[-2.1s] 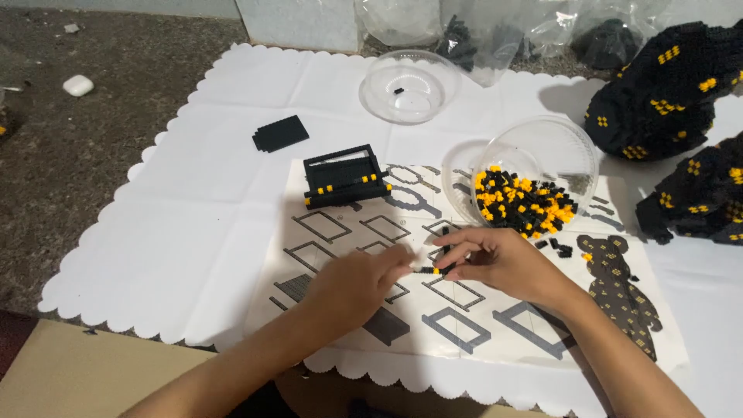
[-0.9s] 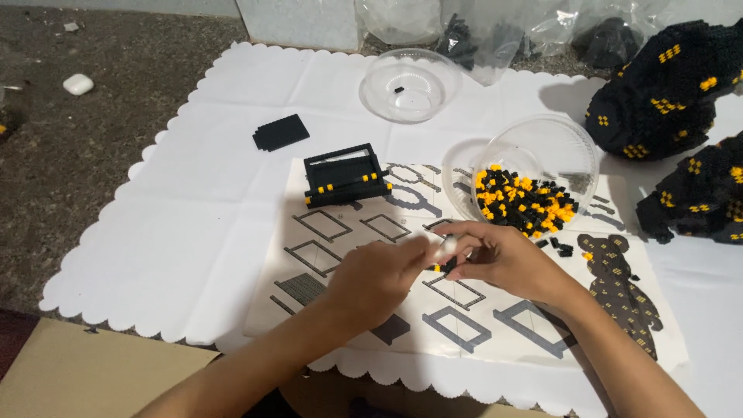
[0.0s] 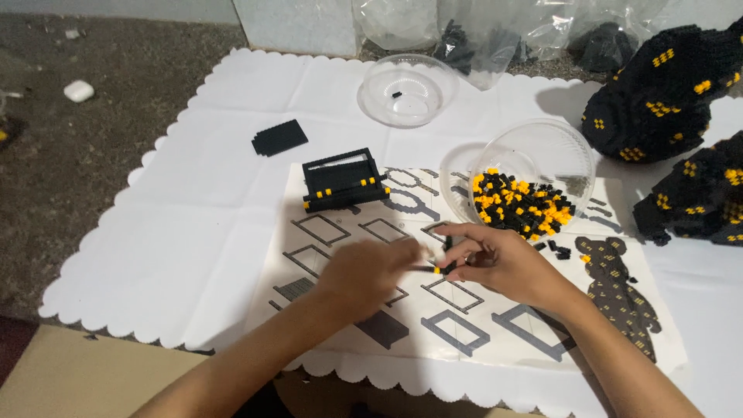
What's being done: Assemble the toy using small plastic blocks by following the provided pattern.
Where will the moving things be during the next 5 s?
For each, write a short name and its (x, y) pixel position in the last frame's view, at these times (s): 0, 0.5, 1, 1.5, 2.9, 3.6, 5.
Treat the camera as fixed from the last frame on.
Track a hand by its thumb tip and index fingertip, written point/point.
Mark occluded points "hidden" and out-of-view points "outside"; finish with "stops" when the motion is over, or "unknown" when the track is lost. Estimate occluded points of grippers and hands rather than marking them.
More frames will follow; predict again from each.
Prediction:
small white mallet: (420, 259) (292, 238) (284, 233) stops
L-shaped black and yellow block strip: (440, 268) (440, 243) (451, 224) (456, 222) (461, 218) (458, 219) (453, 225)
left hand: (410, 259)/(414, 265) (384, 222)/(389, 212) (444, 232)/(443, 222) (447, 231)/(448, 218) (419, 223)/(425, 210) (414, 217)/(421, 204) (410, 223)/(416, 208)
right hand: (455, 278)/(435, 234) (455, 255)/(443, 215) (465, 234)/(482, 185) (470, 233)/(473, 208) (473, 228)/(475, 205) (470, 231)/(472, 207) (467, 240)/(471, 214)

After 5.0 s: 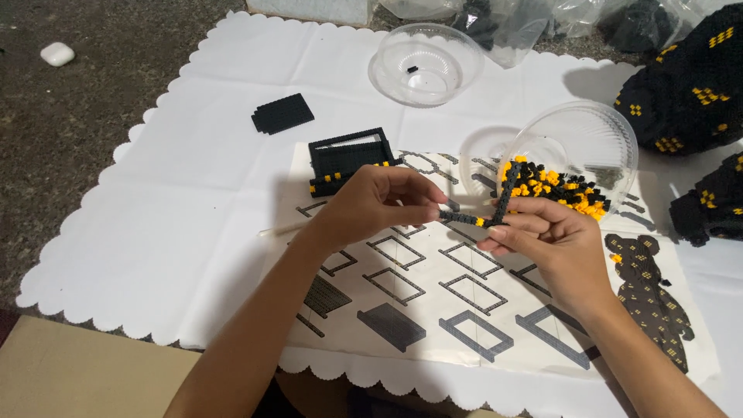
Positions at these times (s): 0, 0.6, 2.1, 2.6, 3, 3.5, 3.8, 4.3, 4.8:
L-shaped black and yellow block strip: (483, 221) (479, 223) (484, 219) (484, 221) (483, 222) (480, 224) (481, 224) (483, 218) (479, 191)
left hand: (438, 218)/(445, 202) (437, 218)/(442, 203) (439, 214)/(442, 206) (439, 216)/(443, 206) (441, 222)/(443, 211) (439, 219)/(441, 213) (438, 219)/(444, 211) (440, 214)/(443, 203) (432, 196)/(433, 188)
right hand: (496, 237)/(500, 208) (492, 239)/(498, 211) (499, 228)/(504, 209) (496, 231)/(503, 210) (495, 234)/(504, 211) (496, 236)/(501, 211) (495, 236)/(499, 213) (471, 250)/(468, 233) (596, 251)/(592, 246)

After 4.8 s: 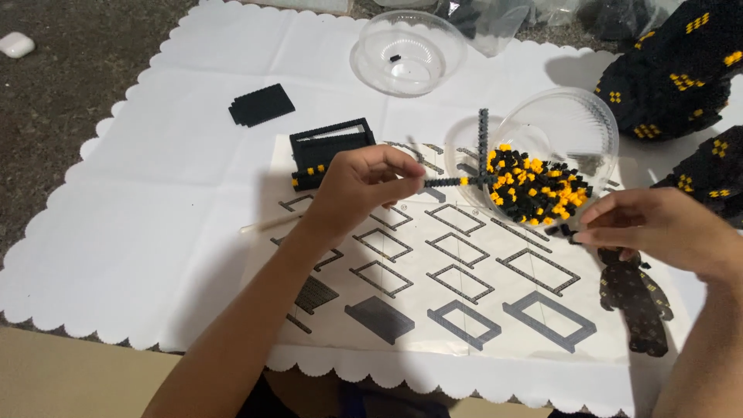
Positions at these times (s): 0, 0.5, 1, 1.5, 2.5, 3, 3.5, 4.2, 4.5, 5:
L-shaped black and yellow block strip: (468, 180) (467, 178) (516, 230) (511, 227) (492, 195) (514, 207) (511, 208) stops
tiny black brick: (565, 230) (568, 225) (462, 247) (456, 236) (444, 212) (442, 199) (457, 207) hidden hidden hidden
left hand: (420, 186)/(422, 178) (420, 184)/(421, 176) (456, 228)/(463, 223) (454, 236)/(462, 226) (454, 224)/(445, 208) (449, 214)/(452, 197) stops
right hand: (581, 237)/(577, 232) (571, 230)/(576, 236) (469, 260)/(461, 256) (478, 230)/(444, 231) (492, 200)/(451, 206) (485, 219)/(474, 209) (481, 218)/(466, 202) (478, 222)/(474, 199) stops

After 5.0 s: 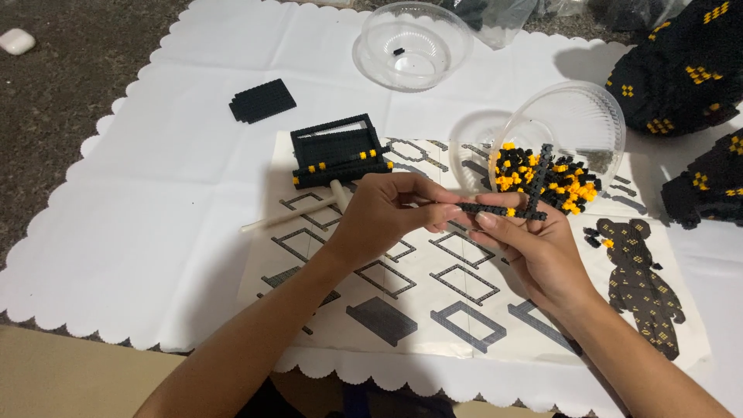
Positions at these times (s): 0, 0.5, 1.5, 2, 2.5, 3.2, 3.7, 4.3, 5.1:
small white mallet: (306, 210) (306, 210) (336, 210) (350, 209) (419, 215) (419, 231) (436, 231) (425, 229) (428, 225)
L-shaped black and yellow block strip: (515, 211) (515, 212) (459, 238) (453, 238) (447, 241) (442, 241) (453, 231) (446, 241) (442, 245)
left hand: (452, 215)/(456, 197) (454, 215)/(457, 202) (362, 195)/(354, 197) (350, 209)/(342, 206) (409, 224)/(412, 225) (402, 239)/(405, 241) (419, 234)/(419, 236) (415, 237)/(411, 243) (422, 219)/(419, 238)
right hand: (483, 221)/(478, 197) (485, 223)/(478, 199) (468, 228)/(477, 201) (470, 224)/(470, 198) (444, 248)/(433, 224) (457, 249)/(441, 219) (459, 249)/(439, 217) (459, 251)/(443, 212) (459, 252)/(442, 211)

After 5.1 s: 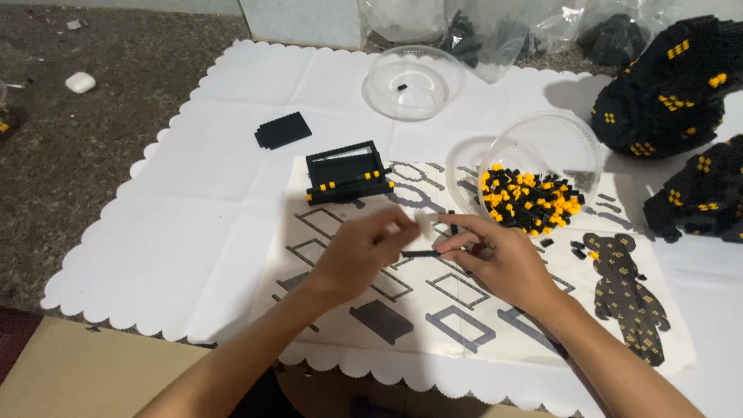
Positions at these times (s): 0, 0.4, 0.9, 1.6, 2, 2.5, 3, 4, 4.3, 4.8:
small white mallet: (420, 229) (436, 245) (426, 221) (420, 234) (415, 223) (412, 249) (406, 242) (332, 214) (305, 226) (256, 249)
L-shaped black and yellow block strip: (439, 252) (452, 239) (440, 252) (440, 250) (441, 252) (440, 251) (440, 253) (445, 248) (435, 249) (467, 207)
left hand: (417, 226)/(416, 243) (431, 243)/(427, 260) (423, 221)/(421, 236) (404, 246)/(409, 241) (409, 229)/(411, 235) (404, 253)/(405, 254) (396, 241)/(395, 250) (324, 223)/(323, 220) (385, 256)/(398, 231) (424, 205)/(429, 197)
right hand: (454, 258)/(438, 221) (454, 259)/(438, 219) (459, 257)/(439, 214) (457, 254)/(438, 215) (459, 258)/(439, 217) (457, 257)/(439, 218) (458, 257)/(440, 217) (457, 257)/(439, 224) (441, 256)/(426, 241) (477, 226)/(516, 176)

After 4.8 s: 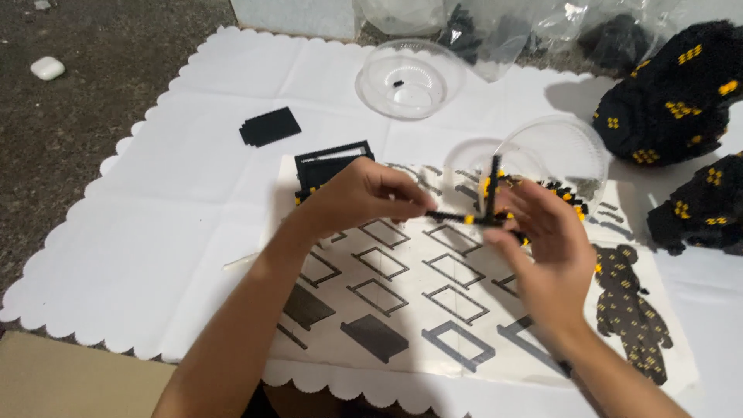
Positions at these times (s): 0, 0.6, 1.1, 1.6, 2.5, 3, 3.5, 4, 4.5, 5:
L-shaped black and yellow block strip: (472, 218) (488, 207) (485, 205) (485, 207) (484, 204) (482, 205) (483, 204) (475, 211) (474, 224) (478, 229)
left hand: (426, 215)/(432, 207) (424, 219)/(437, 199) (420, 212)/(430, 192) (420, 211)/(430, 199) (418, 208)/(429, 183) (417, 206)/(425, 189) (414, 205)/(423, 188) (423, 216)/(426, 201) (430, 218)/(437, 214) (431, 225)/(439, 213)
right hand: (481, 237)/(525, 185) (501, 214)/(493, 206) (497, 215)/(491, 208) (500, 213)/(492, 206) (496, 213)/(492, 210) (494, 214)/(490, 211) (495, 213)/(490, 211) (487, 221)/(489, 213) (621, 163)/(620, 161) (563, 204)/(566, 196)

